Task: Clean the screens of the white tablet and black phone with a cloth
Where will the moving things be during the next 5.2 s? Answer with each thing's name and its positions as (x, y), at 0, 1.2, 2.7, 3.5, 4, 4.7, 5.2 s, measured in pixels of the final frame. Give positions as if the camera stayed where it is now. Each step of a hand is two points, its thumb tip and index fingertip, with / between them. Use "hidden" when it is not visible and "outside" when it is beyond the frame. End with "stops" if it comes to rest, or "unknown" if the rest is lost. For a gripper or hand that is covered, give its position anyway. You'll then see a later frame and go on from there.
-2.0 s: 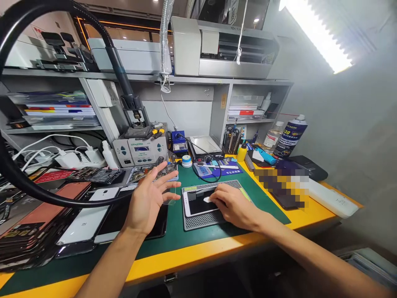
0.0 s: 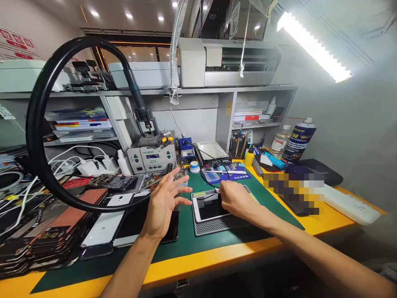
white tablet: (214, 205) (214, 205) (217, 209) (249, 164) (243, 171) stops
small white cloth: hidden (261, 183) hidden (244, 191) stops
left hand: (173, 175)/(179, 168) (174, 176)/(179, 169) (173, 176)/(177, 169) (172, 176)/(175, 167) (169, 176)/(174, 168) (143, 171)/(156, 167) (126, 171)/(141, 166)
right hand: (225, 194)/(223, 196) (259, 179)/(259, 186) (233, 226)/(213, 190) (254, 182)/(255, 163) (244, 175)/(247, 169) (243, 174)/(251, 171) (172, 216)/(173, 191)

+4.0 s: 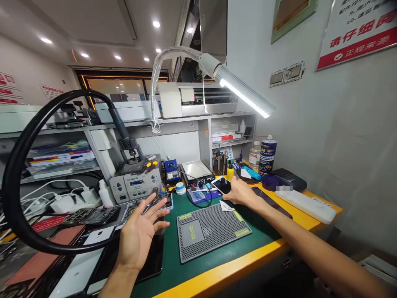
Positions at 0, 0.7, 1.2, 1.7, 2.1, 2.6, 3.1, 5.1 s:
black phone: (153, 255) (153, 255) (153, 255) (149, 254) (150, 261) (151, 262) (159, 256) (204, 226)
left hand: (149, 202)/(155, 193) (123, 201)/(138, 194) (106, 203)/(121, 195) (98, 205)/(117, 196) (100, 205)/(118, 195) (98, 206)/(116, 196) (97, 206)/(116, 196) (105, 213)/(117, 208)
right hand: (225, 190)/(227, 184) (223, 189)/(231, 185) (154, 245)/(156, 216) (144, 264)/(151, 209) (169, 257)/(144, 232) (173, 241)/(152, 244) (182, 232)/(163, 230) (198, 215)/(193, 208)

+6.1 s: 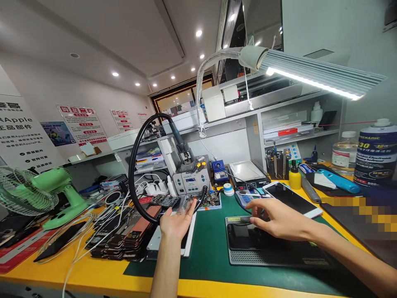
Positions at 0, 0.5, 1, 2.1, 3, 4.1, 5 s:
small white cloth: hidden hidden (288, 221) (278, 212) (259, 228) (239, 224) (246, 227)
left hand: (173, 197)/(180, 195) (176, 208)/(192, 210) (179, 211)/(194, 213) (239, 207)/(239, 206) (226, 221)/(231, 214) (220, 236)/(231, 219) (228, 245)/(230, 219)
right hand: (251, 218)/(246, 212) (251, 217)/(246, 211) (262, 189)/(261, 192) (280, 214)/(285, 218) (269, 266)/(257, 234) (238, 254)/(241, 226) (249, 265)/(246, 232)

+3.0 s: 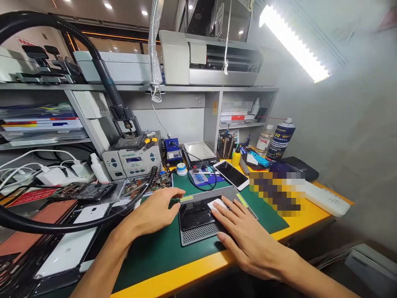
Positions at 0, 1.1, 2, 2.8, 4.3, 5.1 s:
small white cloth: (216, 204) (196, 204) (202, 206) (213, 211) (217, 194) (200, 194)
left hand: (180, 203)/(185, 194) (172, 221)/(185, 200) (180, 227)/(183, 200) (184, 227)/(182, 200) stops
right hand: (220, 235)/(210, 209) (191, 235)/(195, 205) (201, 241)/(200, 209) (210, 247)/(206, 212) (209, 217)/(212, 196) (193, 222)/(198, 197)

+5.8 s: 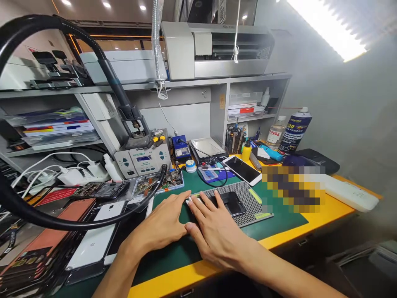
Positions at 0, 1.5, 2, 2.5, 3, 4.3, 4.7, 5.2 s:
small white cloth: (190, 200) (243, 208) (242, 204) (238, 197) (234, 190) (242, 206) (234, 195) (213, 196)
left hand: (185, 224)/(190, 192) (183, 209)/(189, 191) stops
right hand: (187, 225)/(187, 200) (246, 234)/(238, 207) (243, 228)/(238, 203) (237, 215)/(234, 196) (243, 202)/(230, 190) (248, 228)/(236, 205) (235, 209)/(229, 194) (227, 205)/(224, 189)

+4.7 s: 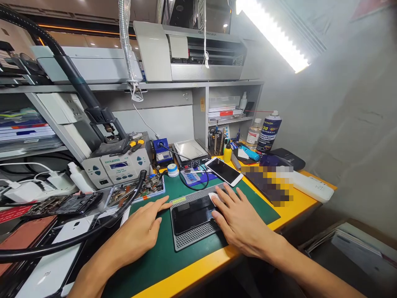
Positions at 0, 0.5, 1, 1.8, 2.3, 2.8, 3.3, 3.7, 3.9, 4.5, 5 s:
small white cloth: (213, 197) (193, 201) (171, 204) (174, 217) (179, 227) (215, 213) (225, 210) (224, 206) (221, 203) (218, 200) (225, 210)
right hand: (214, 212)/(210, 196) (207, 208)/(205, 192) (172, 224)/(168, 205) (170, 245)/(165, 221) (176, 263)/(169, 229) (215, 240)/(206, 214) (230, 232)/(218, 211) (226, 225)/(218, 207) (223, 220)/(215, 204) (220, 212)/(214, 201) (230, 230)/(219, 212)

